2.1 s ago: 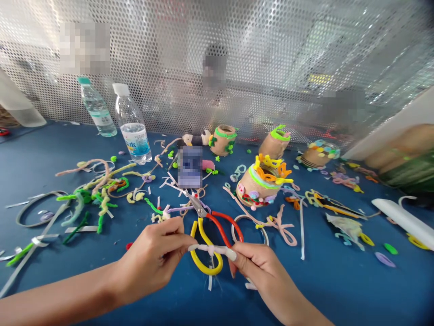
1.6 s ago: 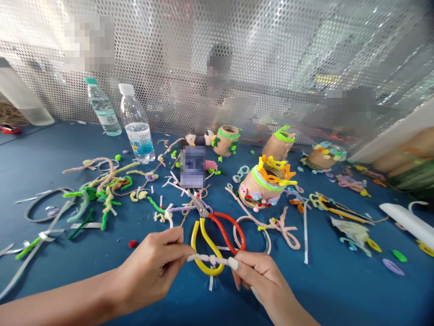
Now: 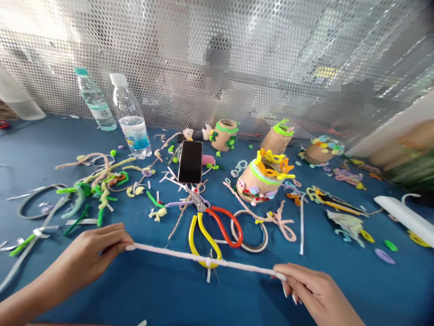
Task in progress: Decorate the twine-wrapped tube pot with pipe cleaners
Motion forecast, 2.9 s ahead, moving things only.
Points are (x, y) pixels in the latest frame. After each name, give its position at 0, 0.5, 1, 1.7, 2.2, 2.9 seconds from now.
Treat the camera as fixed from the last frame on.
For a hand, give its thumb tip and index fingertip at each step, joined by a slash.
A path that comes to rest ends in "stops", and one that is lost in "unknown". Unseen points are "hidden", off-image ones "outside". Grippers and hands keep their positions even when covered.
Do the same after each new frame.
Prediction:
long pale pink pipe cleaner: (207, 261) (202, 276) (241, 244) (261, 186) (252, 199) (235, 212)
left hand: (129, 238)/(134, 250) (127, 261)/(139, 250) (158, 231)/(156, 239) (218, 155)/(215, 157) unknown
right hand: (277, 270)/(268, 277) (276, 290)/(268, 282) (324, 252)/(319, 251) (316, 179)/(307, 179) (334, 223)/(323, 221) (249, 211)/(241, 205)

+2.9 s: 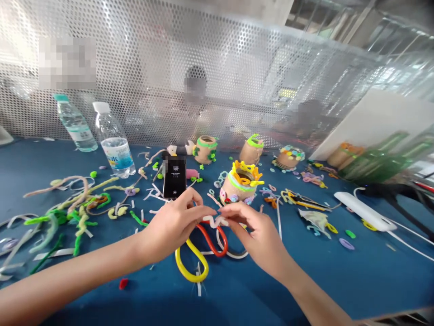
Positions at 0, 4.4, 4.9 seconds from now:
long pale pink pipe cleaner: (214, 221) (14, 263) outside
thin white tape roll: (233, 243) hidden (216, 231)
looped white tape backing strip: (17, 234) outside outside
left hand: (198, 212)/(215, 214) outside unknown

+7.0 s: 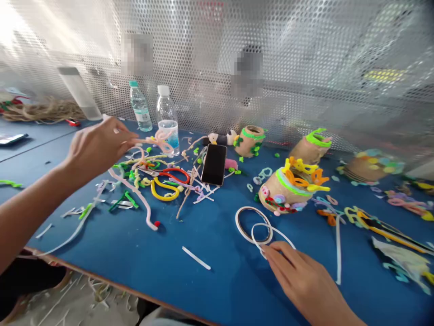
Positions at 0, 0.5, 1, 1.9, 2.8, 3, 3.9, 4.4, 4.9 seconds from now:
long pale pink pipe cleaner: (136, 192) (150, 212) (172, 240) (194, 270) (175, 233) (176, 232) (176, 234) (178, 236) (230, 272)
looped white tape backing strip: (270, 237) (263, 246) (278, 253) (187, 216) (235, 241) (235, 241) (238, 245) (233, 249) (228, 251)
peach pipe cleaner with yellow bits: (156, 140) (140, 159) stops
left hand: (137, 140)/(136, 132) (171, 199)/(171, 200) (189, 291)/(228, 285) (194, 240)/(212, 241) (248, 269)/(264, 264) (246, 273)/(263, 270) (259, 287)/(270, 282) (241, 277)/(252, 271) (223, 256)/(244, 256)
right hand: (276, 256)/(261, 250) (272, 263)/(256, 264) (286, 271)/(281, 274) (254, 290)/(247, 285) (261, 278)/(255, 276) (263, 280)/(255, 273) (261, 277)/(256, 265) (266, 286)/(264, 285) (290, 299)/(279, 287)

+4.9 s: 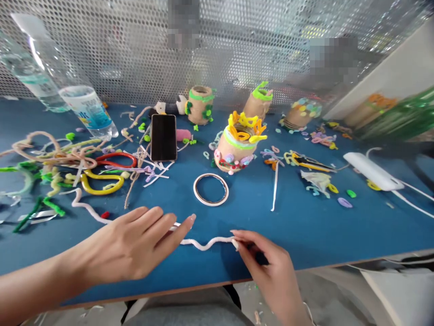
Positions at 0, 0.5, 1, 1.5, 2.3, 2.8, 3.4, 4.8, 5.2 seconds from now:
long pale pink pipe cleaner: (186, 242) (175, 242) (126, 228) stops
thin white tape roll: (211, 189) (211, 189) (211, 189) (211, 189) (213, 189) (219, 228) (210, 223) (217, 224) (228, 229)
looped white tape backing strip: (176, 225) (193, 236) (181, 254) (184, 253) (285, 214) stops
left hand: (167, 234)/(192, 224) (195, 208)/(198, 216) (200, 216)/(189, 235) (204, 213)/(196, 234) (214, 203)/(217, 200) (200, 195)/(207, 203) (184, 206)/(202, 209) (208, 229)/(219, 224) (224, 229)/(235, 223)
right hand: (240, 242)/(232, 236) (212, 242)/(207, 230) (222, 231)/(215, 239) (223, 229)/(218, 231) (308, 210)/(305, 198) (244, 235)/(213, 230) (219, 232)/(199, 224) (220, 228)/(213, 227) (245, 229)/(236, 227)

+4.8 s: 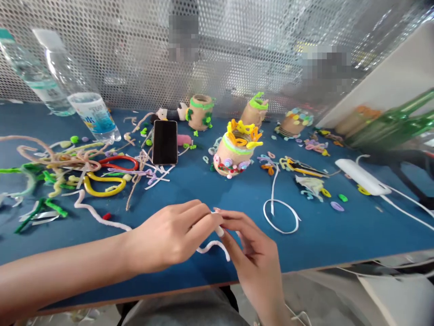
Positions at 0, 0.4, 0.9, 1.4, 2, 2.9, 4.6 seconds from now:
long pale pink pipe cleaner: (125, 227) (125, 227) (125, 227) (155, 238) (155, 238) (153, 238) (207, 242)
thin white tape roll: (217, 225) (228, 231) (214, 225) (205, 222) (207, 222) (200, 222) (177, 204)
left hand: (209, 228)/(219, 223) (224, 228)/(234, 223) (219, 235)/(219, 243) (222, 246)/(221, 252) (228, 248)/(226, 257) (214, 263)/(214, 259) (191, 226)/(209, 231)
right hand: (220, 228)/(213, 226) (243, 229)/(235, 227) (235, 259)/(235, 245) (246, 259)/(234, 250) (249, 269)/(240, 246) (229, 277)/(230, 263) (233, 265)/(224, 254)

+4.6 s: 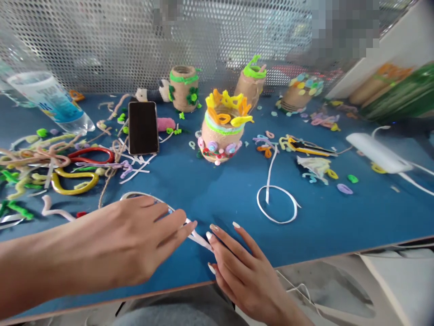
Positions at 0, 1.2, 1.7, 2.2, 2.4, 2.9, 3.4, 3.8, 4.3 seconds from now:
long pale pink pipe cleaner: (193, 235) (198, 239) (194, 219) (196, 222) (197, 221) (136, 223) (154, 226) (171, 226) (170, 228)
thin white tape roll: (144, 201) hidden hidden hidden hidden (143, 220) (161, 231) (160, 234) (157, 237)
right hand: (214, 264)/(206, 252) (267, 238)/(279, 245) (259, 199)/(271, 207) (254, 199)/(265, 205) (253, 194)/(261, 201) (249, 191)/(247, 193) (246, 194)/(240, 191) stops

